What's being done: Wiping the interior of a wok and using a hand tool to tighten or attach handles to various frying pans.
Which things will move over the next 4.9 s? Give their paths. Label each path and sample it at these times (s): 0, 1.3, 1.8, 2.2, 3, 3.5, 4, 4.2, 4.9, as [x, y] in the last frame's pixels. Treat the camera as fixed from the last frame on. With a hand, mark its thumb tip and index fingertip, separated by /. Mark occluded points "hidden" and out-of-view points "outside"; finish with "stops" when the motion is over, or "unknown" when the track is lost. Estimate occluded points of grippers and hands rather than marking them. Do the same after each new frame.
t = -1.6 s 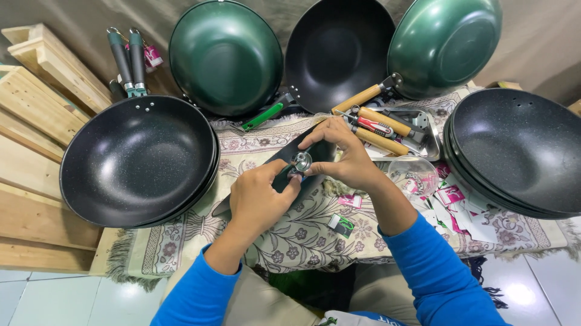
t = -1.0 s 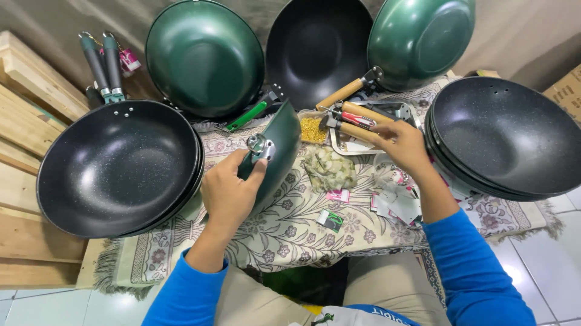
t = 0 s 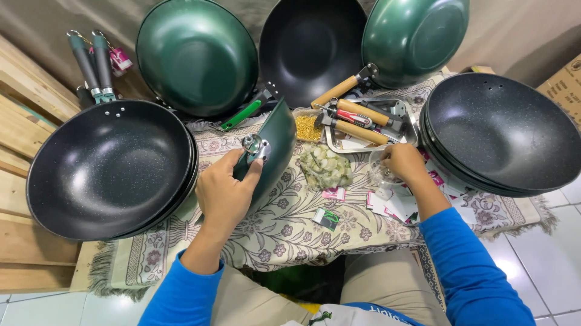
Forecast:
green wok with black interior: [269, 152] [268, 156] [267, 155] [263, 159] [254, 169] [256, 168] [252, 172] [253, 174] [242, 160]
shiny metal handle bracket: [255, 145] [256, 147] [261, 147] [262, 153] [261, 158] [262, 158] [261, 155] [263, 158] [248, 149]
left hand: [257, 157]/[251, 162] [258, 159]/[251, 164] [260, 159]/[252, 163] [262, 166]/[253, 169] [260, 169]/[254, 176] [259, 169]/[253, 174] [258, 167]/[254, 174] [259, 170]/[254, 180] [253, 161]/[252, 169]
right hand: [386, 164]/[384, 161] [384, 174]/[384, 169] [391, 166]/[390, 162] [294, 121]/[283, 114] [263, 154]/[244, 164] [251, 162]/[227, 168] [274, 149]/[235, 149] [267, 153]/[235, 154] [364, 131]/[364, 123]

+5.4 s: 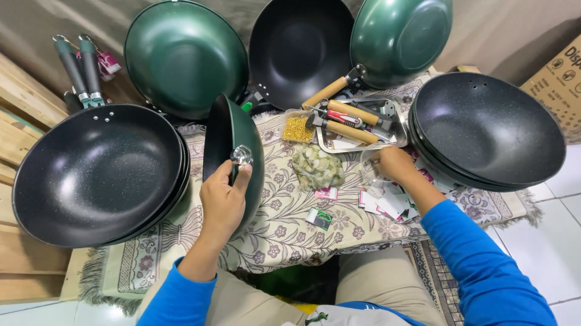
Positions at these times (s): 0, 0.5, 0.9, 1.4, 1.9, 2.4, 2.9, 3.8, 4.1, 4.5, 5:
green wok with black interior: [234, 158] [230, 158] [227, 164] [225, 166] stops
shiny metal handle bracket: [241, 156] [240, 163] [241, 168] [247, 173] [247, 175] [248, 177] [248, 175] [251, 175] stops
left hand: [246, 163]/[245, 185] [246, 168]/[247, 188] [244, 174]/[249, 186] [248, 178]/[255, 183] stops
right hand: [376, 168]/[372, 164] [374, 166]/[373, 164] [374, 165]/[381, 159] [269, 184]/[269, 175] [259, 176]/[253, 172] [258, 174]/[252, 172] [259, 174]/[258, 169] [262, 172]/[258, 175] [262, 175]/[259, 174] stops

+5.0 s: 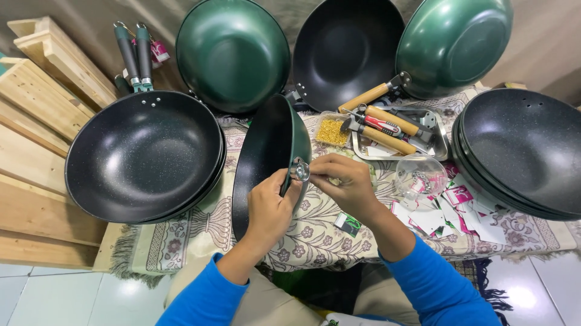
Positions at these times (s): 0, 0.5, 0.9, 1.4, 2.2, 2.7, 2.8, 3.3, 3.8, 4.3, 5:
left hand: [298, 175]/[303, 180] [299, 175]/[303, 179] [298, 176]/[303, 180] [298, 175]/[303, 180] [300, 177]/[303, 180] [300, 176]/[303, 180] [300, 175]/[303, 178] [300, 175]/[303, 179] [298, 175]/[305, 175] [296, 173]/[304, 171] [293, 173]/[298, 169]

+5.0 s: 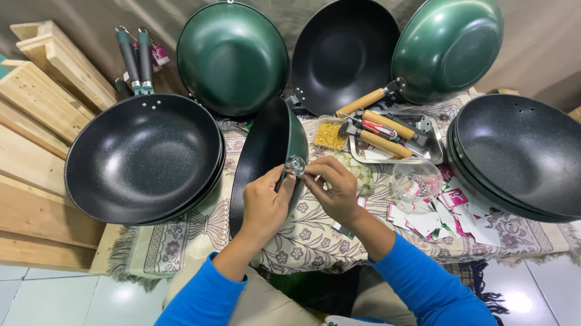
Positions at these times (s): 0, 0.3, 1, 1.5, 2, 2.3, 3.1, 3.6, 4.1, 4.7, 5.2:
green wok with black interior: [268, 161] [268, 162] [268, 162] [267, 161] [272, 160] [281, 158] [289, 156] [288, 156] [290, 157] [290, 161] [277, 171]
shiny metal handle bracket: [295, 165] [295, 165] [294, 165] [294, 165] [290, 161] [297, 165] [295, 169] [294, 169] [297, 169] [301, 171] [302, 177]
right hand: [301, 172]/[300, 166] [300, 174]/[304, 174] [300, 173]/[301, 173] [299, 172]/[302, 169] [318, 177]/[318, 171] [389, 158]/[391, 155] [410, 173]/[408, 171] [402, 179]/[400, 178] [397, 187]/[397, 184] [379, 154]/[379, 145] [293, 156]/[295, 147]

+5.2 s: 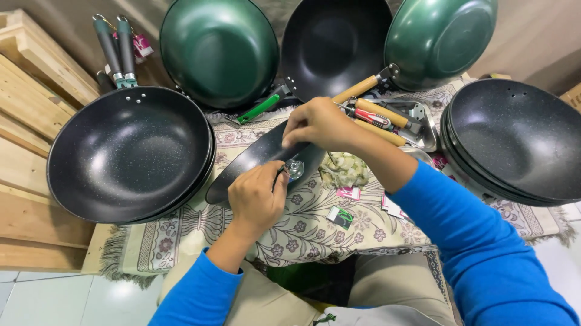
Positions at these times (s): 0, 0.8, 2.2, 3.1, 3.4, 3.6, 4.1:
green wok with black interior: [268, 163] [269, 163] [272, 158] [279, 145] [277, 142] [277, 145] [274, 146]
shiny metal handle bracket: [294, 168] [294, 169] [302, 176] [289, 161] [284, 159] stops
left hand: [286, 168]/[284, 168] [283, 170]/[286, 171] [296, 179]/[299, 172] [288, 166]/[293, 155] stops
right hand: [284, 148]/[286, 139] [291, 162]/[293, 162] [302, 167]/[302, 158] [393, 151]/[395, 149] [404, 172]/[406, 169] stops

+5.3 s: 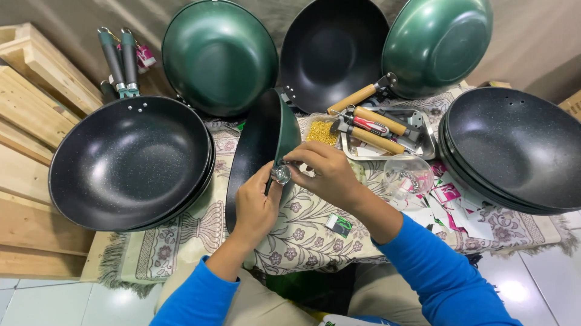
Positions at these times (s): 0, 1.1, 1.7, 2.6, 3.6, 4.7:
right hand: [289, 163]/[283, 156] [303, 164]/[291, 164] [303, 165]/[289, 156] [289, 160]/[283, 158] stops

